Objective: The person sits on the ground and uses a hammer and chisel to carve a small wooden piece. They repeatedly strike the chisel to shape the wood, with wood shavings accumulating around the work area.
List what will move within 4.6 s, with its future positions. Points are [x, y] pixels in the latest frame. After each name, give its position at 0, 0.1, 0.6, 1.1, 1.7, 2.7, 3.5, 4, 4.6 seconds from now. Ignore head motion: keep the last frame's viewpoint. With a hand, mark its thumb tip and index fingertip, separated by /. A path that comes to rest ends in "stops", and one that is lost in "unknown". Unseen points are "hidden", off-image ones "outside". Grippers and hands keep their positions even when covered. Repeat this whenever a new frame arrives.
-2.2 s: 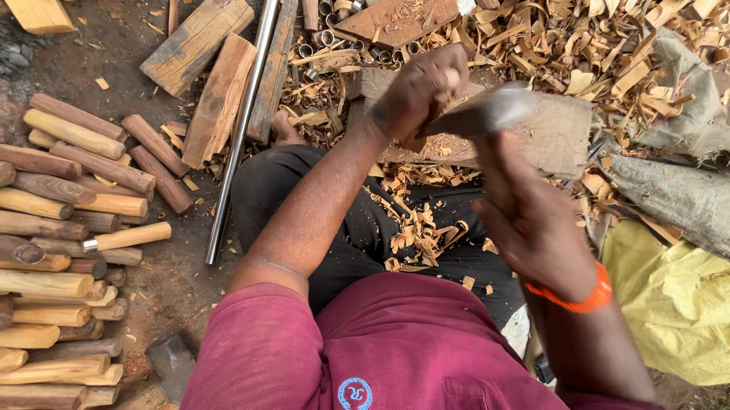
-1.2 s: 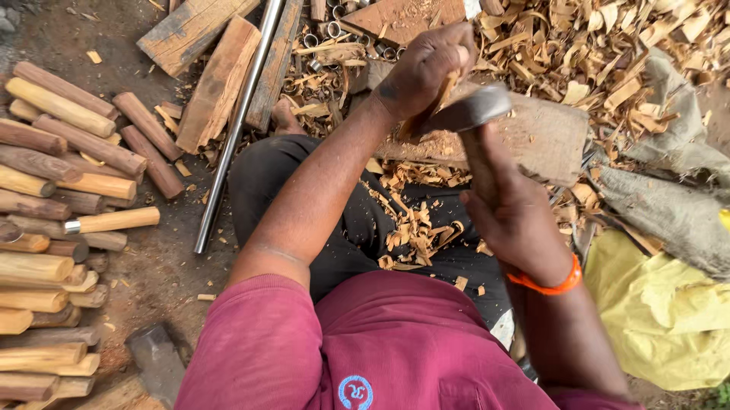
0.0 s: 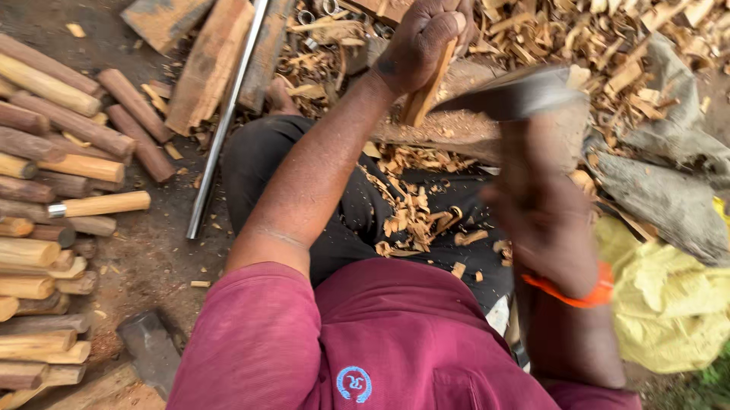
steel adze with wooden handle: [519, 123] [633, 132] [493, 147] [589, 128] outside outside [537, 105] [632, 107] [597, 110]
small carved wooden piece: [429, 82] [429, 85] [409, 67] [419, 89] [430, 92] [428, 89] [427, 99] [469, 94] [470, 92]
left hand: [459, 21]/[460, 37] [457, 21]/[458, 34] outside/[438, 21] [445, 32]/[444, 53] [461, 47]/[445, 57] [460, 41]/[446, 56] [468, 48]/[454, 59] [528, 44]/[505, 57] [536, 39]/[510, 52]
right hand: [501, 200]/[543, 125] [549, 209]/[633, 146] [477, 196]/[521, 130] [526, 204]/[618, 124] [574, 190]/[705, 102] [603, 197]/outside [540, 174]/[603, 86] [615, 185]/[722, 117] [576, 171]/[655, 102]

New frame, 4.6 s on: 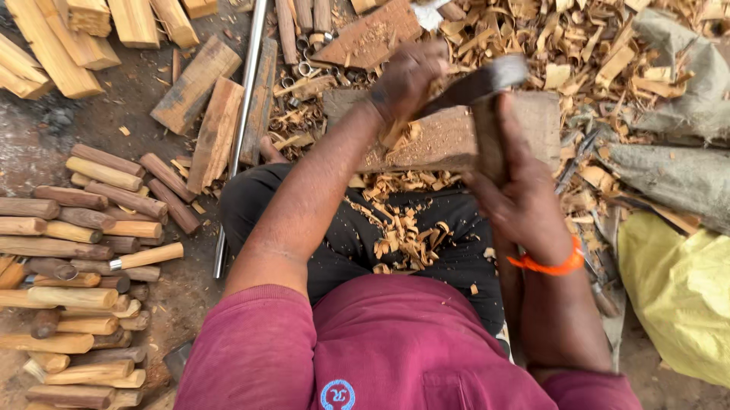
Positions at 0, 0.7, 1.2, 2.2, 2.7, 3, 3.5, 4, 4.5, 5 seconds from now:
steel adze with wooden handle: [487, 120] [649, 120] [629, 122] [538, 130] [457, 150] [450, 172] [454, 176] [452, 170] [432, 169] [409, 168]
small carved wooden piece: [403, 121] [414, 112] [413, 112] [417, 109] [405, 113] [367, 119] [363, 129] [357, 124] [337, 117] [345, 123]
left hand: [446, 64]/[430, 80] [444, 60]/[432, 75] [447, 54]/[433, 68] [448, 50]/[438, 62] [444, 46]/[432, 62] [361, 68]/[360, 71] [373, 81]/[372, 96] [357, 79]/[370, 89] [321, 60]/[349, 83] [341, 76]/[350, 92]
right hand: [490, 177]/[531, 103] [557, 190]/[600, 156] [544, 191]/[626, 125] [479, 194]/[513, 120] [450, 200]/[470, 135] [441, 209]/[469, 148] [417, 231]/[454, 144] [419, 230]/[452, 153] [427, 211]/[446, 147] [413, 226]/[411, 156]

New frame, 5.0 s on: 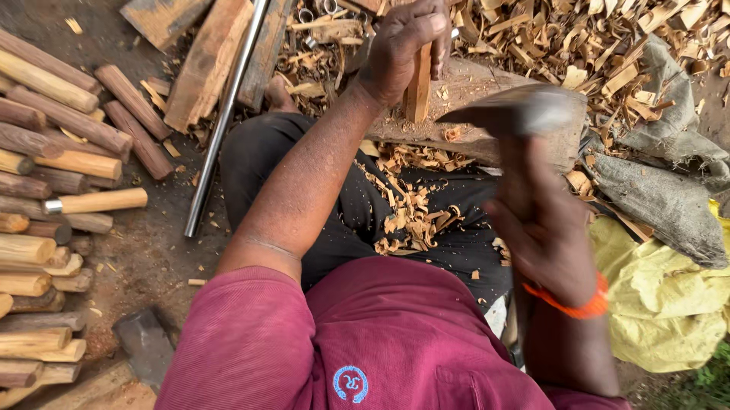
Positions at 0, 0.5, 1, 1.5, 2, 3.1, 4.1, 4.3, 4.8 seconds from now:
steel adze with wooden handle: [514, 146] [521, 132] [535, 129] [577, 136] [581, 145] [578, 150] [564, 174] [564, 174] [565, 143]
small carved wooden piece: [420, 80] [417, 82] [417, 66] [439, 88] [479, 174] [413, 128] [439, 42] [435, 41] [435, 58]
left hand: [437, 21]/[435, 44] [437, 26]/[439, 47] [425, 8]/[436, 4] [482, 85]/[461, 82] [488, 203]/[463, 181] [405, 156]/[380, 127] outside outside outside/[468, 13]
right hand: [493, 209]/[534, 133] [506, 201]/[544, 128] [508, 188]/[553, 117] [541, 172]/[616, 120] [544, 179]/[621, 129] [548, 182]/[622, 133] [642, 398]/[702, 402] [603, 319]/[666, 305] [547, 169]/[611, 137]

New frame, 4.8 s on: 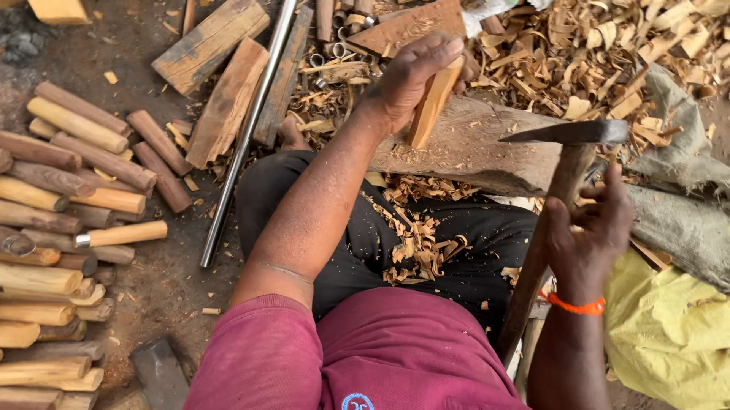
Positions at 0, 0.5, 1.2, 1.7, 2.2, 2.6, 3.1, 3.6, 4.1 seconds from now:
steel adze with wooden handle: [567, 177] [546, 159] [663, 123] [705, 128] [729, 178] [548, 132] [633, 112] [618, 115] [600, 130]
left hand: [454, 51]/[463, 62] [450, 50]/[459, 78] [449, 61]/[454, 81] [453, 64]/[456, 84] [454, 66]/[454, 88] [454, 81]/[455, 75] [450, 62]/[456, 85] [446, 59]/[455, 79] [443, 59]/[457, 73]
right hand: [550, 202]/[609, 172] [525, 213]/[570, 151] [559, 202]/[673, 125] [571, 207]/[692, 117] [595, 239]/[705, 172] [520, 209]/[568, 123] [580, 215]/[649, 162] [546, 219]/[612, 138] [538, 214]/[605, 138]

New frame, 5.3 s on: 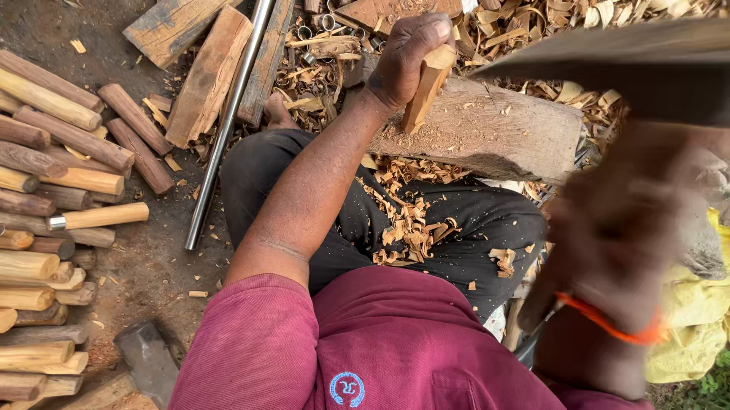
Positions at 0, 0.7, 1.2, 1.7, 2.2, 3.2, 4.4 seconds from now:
steel adze with wooden handle: [656, 125] [473, 135] [467, 147] [484, 170] [485, 168] [523, 125] [506, 141]
left hand: [439, 34]/[447, 56] [435, 27]/[447, 38] [433, 20]/[443, 42] [431, 17]/[455, 36] [441, 34]/[451, 47] [448, 47]/[459, 66] [436, 38]/[451, 55]
right hand: [538, 194]/[607, 120] [463, 203]/[496, 126] [460, 204]/[487, 141] [466, 209]/[511, 156] [463, 209]/[511, 148] [497, 199]/[546, 117] [488, 201]/[529, 122]

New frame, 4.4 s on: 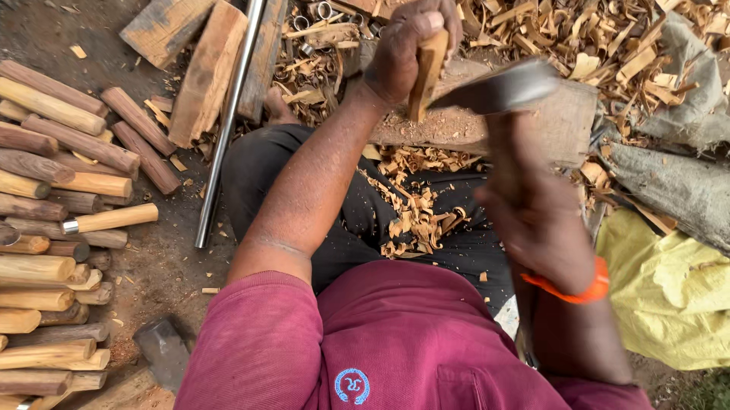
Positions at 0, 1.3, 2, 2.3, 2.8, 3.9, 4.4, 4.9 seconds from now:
steel adze with wooden handle: [505, 125] [461, 135] [525, 106] outside outside [522, 113] [493, 128] [456, 133]
left hand: [430, 19]/[448, 36] [432, 6]/[446, 34] [437, 31]/[446, 52] [435, 35]/[443, 56] [433, 33]/[441, 54] [425, 20]/[439, 41] [425, 17]/[436, 33] [426, 16]/[443, 28]
right hand: [489, 190]/[528, 104] [456, 190]/[489, 114] [526, 181]/[599, 84] [584, 209]/[694, 146] [538, 192]/[578, 161] [470, 191]/[484, 115] [464, 199]/[477, 111] [459, 193]/[476, 116]

